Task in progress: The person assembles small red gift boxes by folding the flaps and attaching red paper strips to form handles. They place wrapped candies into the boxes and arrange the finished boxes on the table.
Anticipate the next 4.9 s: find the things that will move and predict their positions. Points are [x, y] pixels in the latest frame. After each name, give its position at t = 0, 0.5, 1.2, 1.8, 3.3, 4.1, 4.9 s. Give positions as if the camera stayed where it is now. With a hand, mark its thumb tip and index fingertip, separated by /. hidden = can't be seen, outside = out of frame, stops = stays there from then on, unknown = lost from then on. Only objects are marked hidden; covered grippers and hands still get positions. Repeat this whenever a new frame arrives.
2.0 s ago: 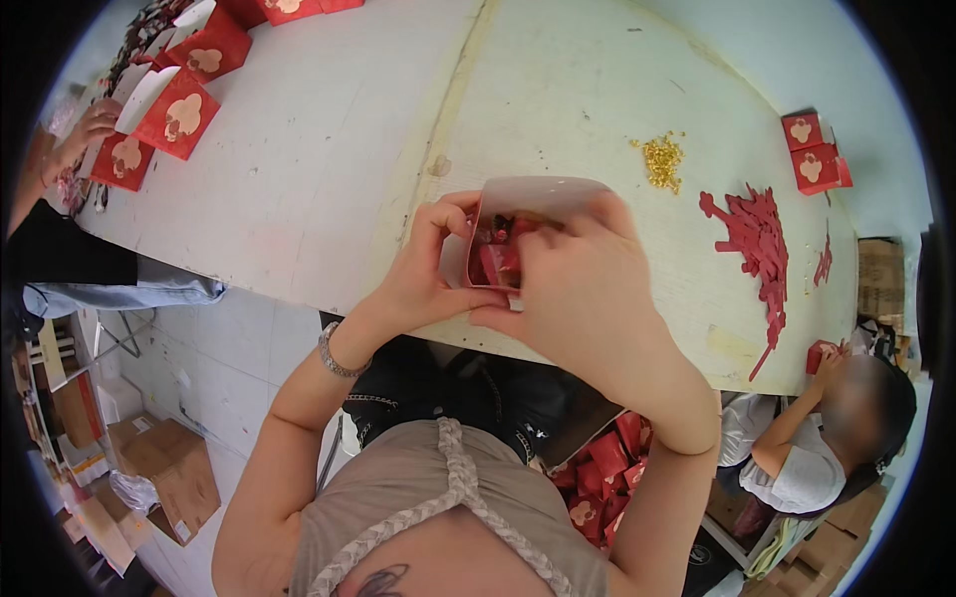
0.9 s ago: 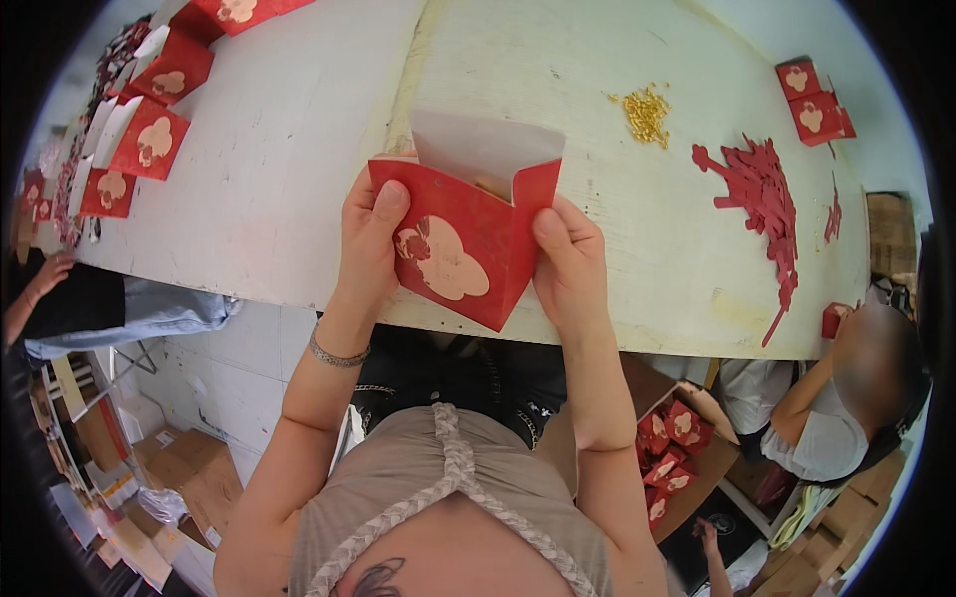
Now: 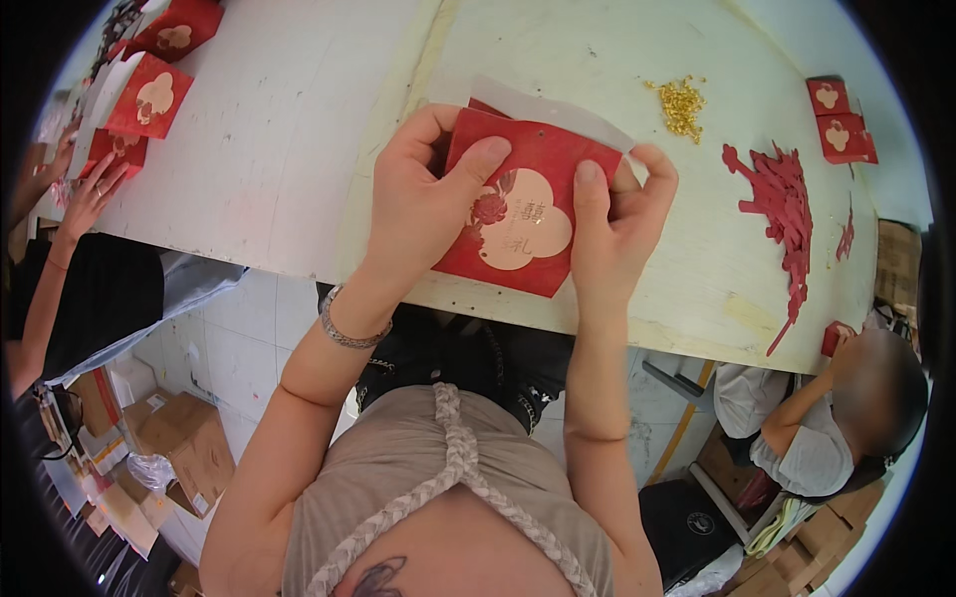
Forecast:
red gift box: [515, 201] [503, 212] [473, 240] [446, 262] [504, 183] [486, 151] [475, 165]
red paper handle strip: hidden hidden hidden hidden [507, 22] [468, 20] [530, 230]
left hand: [494, 143]/[486, 126] [485, 124]/[487, 108] [462, 145]/[478, 134] [411, 162]/[421, 134] [479, 94]/[498, 77] [467, 110]/[464, 89] [470, 143]/[474, 126]
right hand: [578, 160]/[592, 153] [567, 158]/[559, 149] [532, 167]/[530, 142] [504, 195]/[492, 176] [557, 152]/[551, 124] [595, 147]/[613, 128] [506, 169]/[518, 151]

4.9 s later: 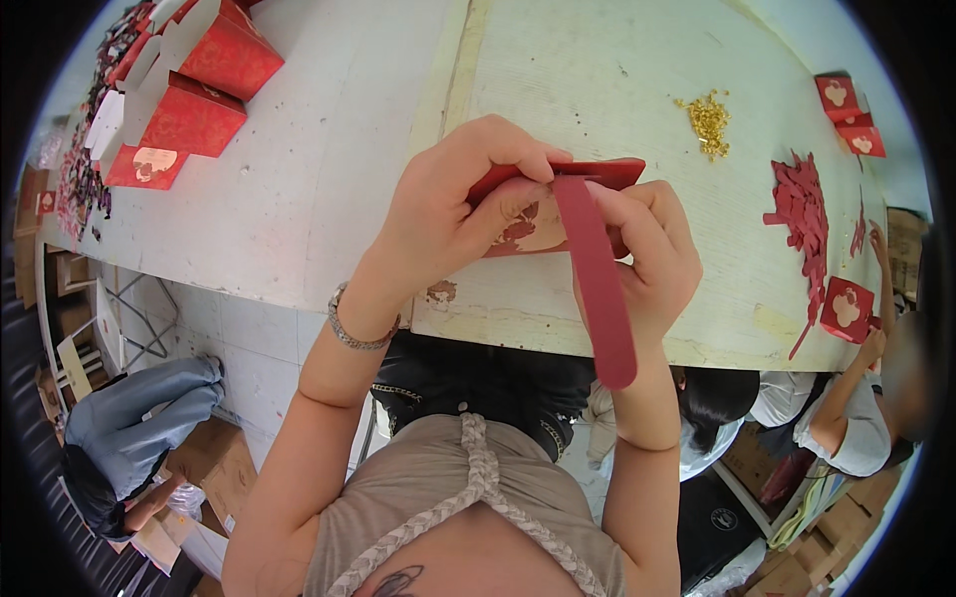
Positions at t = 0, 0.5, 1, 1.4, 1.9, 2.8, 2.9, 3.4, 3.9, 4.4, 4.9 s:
red gift box: [538, 209] [532, 221] [503, 208] [522, 200] [524, 198] [521, 206] [520, 206] [535, 224] [525, 236] [571, 265] outside
red gift box: [221, 49] [221, 49] [221, 49] [221, 49] [221, 49] [221, 49] [221, 49] [221, 49] [221, 49] [221, 49] [237, 32]
red paper handle strip: [595, 276] [578, 97] [484, 184] [477, 198] [482, 192] [486, 236] [484, 245] [504, 215] [539, 196] [586, 271] outside
left hand: [529, 184]/[538, 169] [540, 162]/[545, 135] [494, 150]/[529, 129] [477, 152]/[489, 152] [502, 160]/[485, 138] [490, 231]/[513, 200] [498, 230]/[505, 204] [506, 227]/[506, 205] [514, 228]/[524, 206] [536, 269]/[541, 242] [232, 49]/[237, 31]
right hand: [566, 211]/[583, 197] [545, 207]/[575, 194] [531, 235]/[567, 211] [528, 237]/[566, 206] [530, 233]/[564, 198] [533, 254]/[558, 225] [531, 254]/[556, 225] [528, 246]/[563, 223] [525, 223]/[531, 193] [552, 281]/[555, 255] [563, 109]/[608, 39]

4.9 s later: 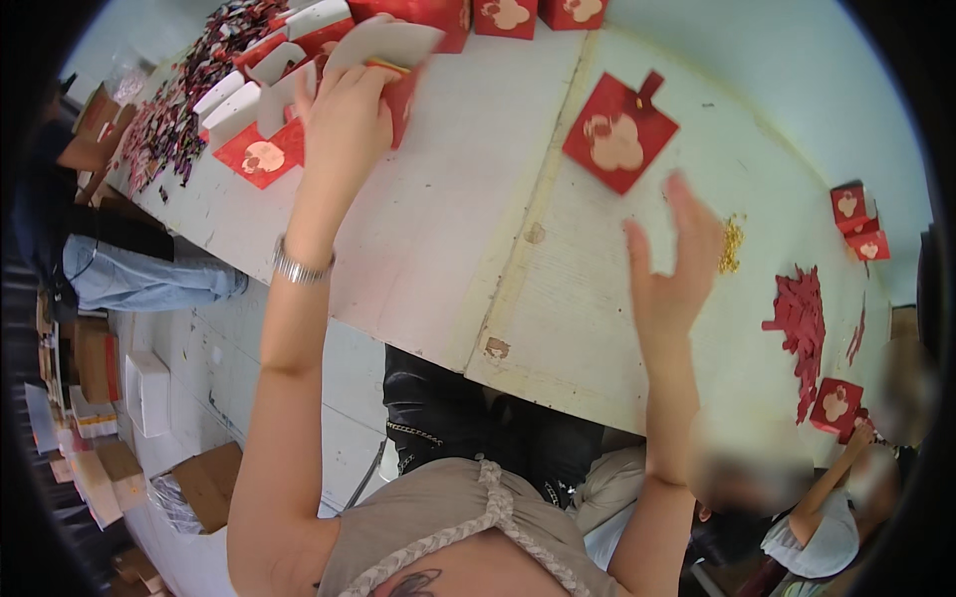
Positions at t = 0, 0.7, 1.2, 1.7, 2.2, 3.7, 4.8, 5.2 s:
red gift box: [382, 82] [566, 282] [576, 293] [566, 289] [558, 279] [566, 281] [585, 315] [580, 317]
left hand: [381, 98]/[390, 85] [527, 283]/[519, 242] [523, 290]/[528, 238] [512, 253]/[537, 237] [508, 232]/[530, 236] [527, 240]/[530, 238] [563, 252]/[571, 250] [574, 253]/[581, 225]
right hand: [620, 228]/[661, 184] [579, 332]/[628, 293] [640, 298]/[639, 283] [598, 303]/[627, 283] [576, 313]/[608, 294] [609, 288]/[612, 283] [625, 283]/[640, 285] [624, 275]/[633, 252]

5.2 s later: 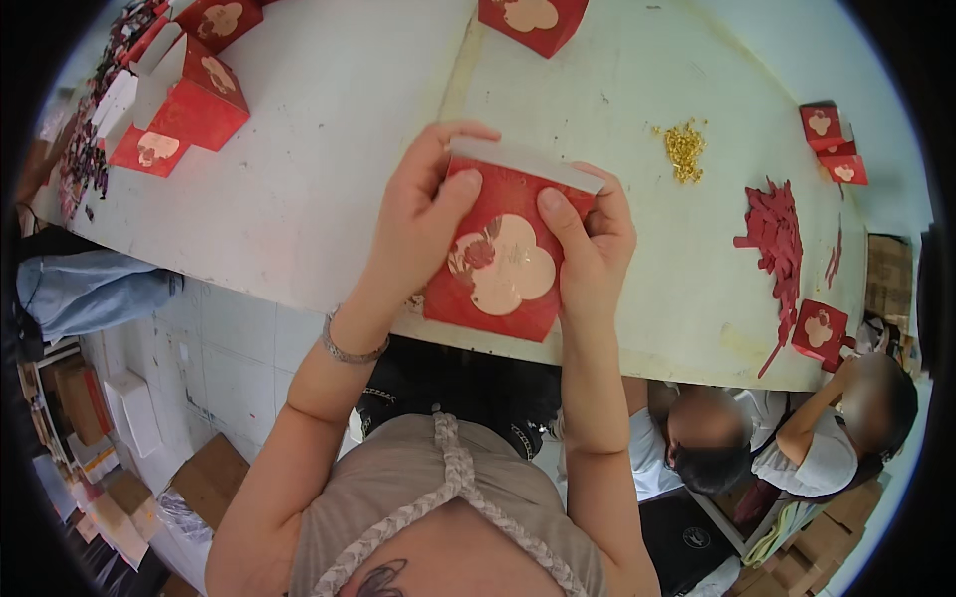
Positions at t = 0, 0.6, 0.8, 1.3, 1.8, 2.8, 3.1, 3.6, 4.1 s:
red gift box: [505, 246] [490, 276] [483, 286] [488, 279] [482, 295] [526, 192] [519, 190] [499, 200] [531, 226]
red paper handle strip: hidden hidden hidden hidden hidden hidden hidden [775, 172] [535, 135]
left hand: [483, 171]/[490, 135] [458, 195]/[490, 203] [466, 205]/[482, 215] [460, 223]/[482, 217] [458, 244]/[484, 231] [491, 149]/[494, 132] [473, 143]/[479, 127] [477, 151]/[480, 140] [523, 176]/[522, 156]
right hand: [552, 191]/[563, 161] [541, 212]/[538, 211] [536, 226]/[534, 226] [525, 237]/[511, 224] [517, 267]/[503, 237] [761, 271]/[778, 269] [760, 208]/[766, 201] [762, 203]/[748, 187] [581, 153]/[580, 140]

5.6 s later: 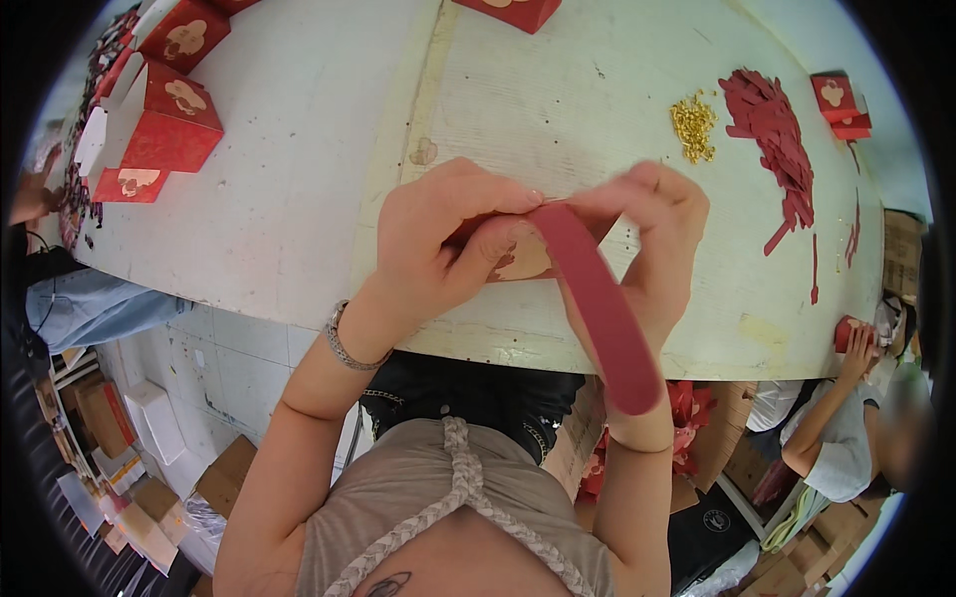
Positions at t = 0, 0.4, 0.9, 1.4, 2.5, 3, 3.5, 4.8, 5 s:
red gift box: [520, 246] [529, 260] [502, 239] [527, 216] [505, 217] [518, 231] [512, 264] outside [526, 42]
red paper handle strip: [600, 306] [565, 139] [486, 228] [481, 234] [478, 286] [490, 280] [520, 226] outside outside
left hand: [523, 217]/[524, 200] [494, 172]/[560, 161] [477, 189]/[468, 186] [466, 202]/[446, 178] [504, 275]/[494, 252] [488, 251]/[496, 242] [488, 242]/[484, 189] [293, 47]/[235, 10] [163, 135]/[124, 129]
right hand: [555, 230]/[565, 208] [536, 246]/[557, 239] [523, 265]/[545, 253] [529, 266]/[548, 253] [524, 276]/[537, 265] [531, 273]/[541, 257] [520, 262]/[525, 219] outside outside

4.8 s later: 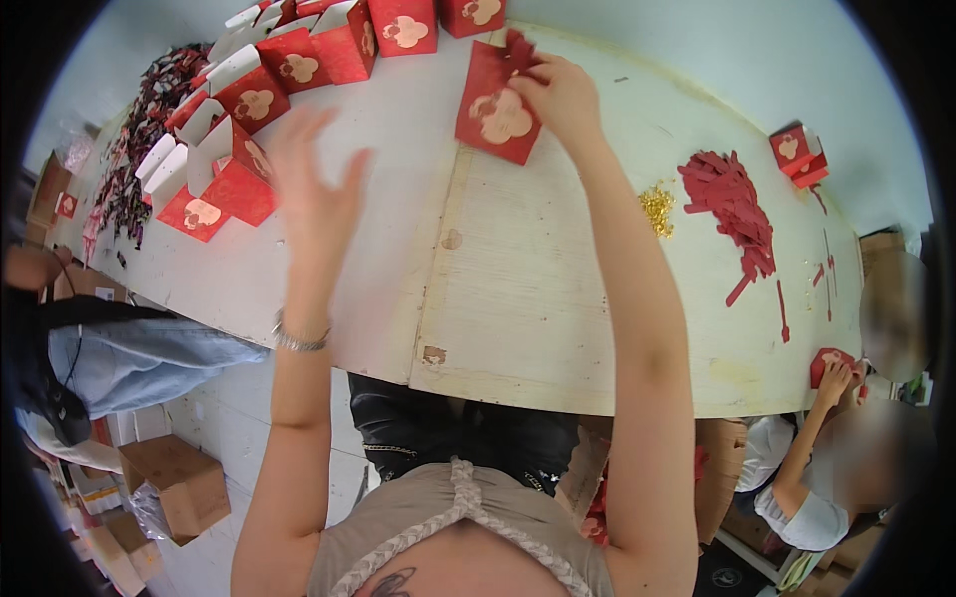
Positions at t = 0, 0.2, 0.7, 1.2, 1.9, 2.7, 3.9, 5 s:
red gift box: [511, 103] [511, 103] [588, 105] hidden hidden hidden hidden hidden
red gift box: [499, 107] [507, 152] [538, 62] [707, 494] hidden hidden hidden hidden
red gift box: [236, 172] [220, 191] [314, 234] [495, 283] [500, 297] [505, 320] [512, 350] [513, 261]
red paper handle strip: [518, 54] [508, 95] [579, 39] [747, 443] hidden hidden hidden hidden
left hand: [345, 149]/[307, 110] [217, 195]/[183, 179] [296, 279]/[274, 257] [460, 336]/[456, 291] [448, 316]/[444, 256] [483, 266]/[480, 239] [494, 291]/[500, 250] [502, 217]/[495, 198]
right hand: [509, 86]/[511, 76] [507, 115]/[511, 100] [559, 47]/[567, 47] [733, 468]/[741, 453] [521, 343]/[554, 300] [541, 273]/[534, 258] [553, 314]/[545, 302] [668, 243]/[663, 243]

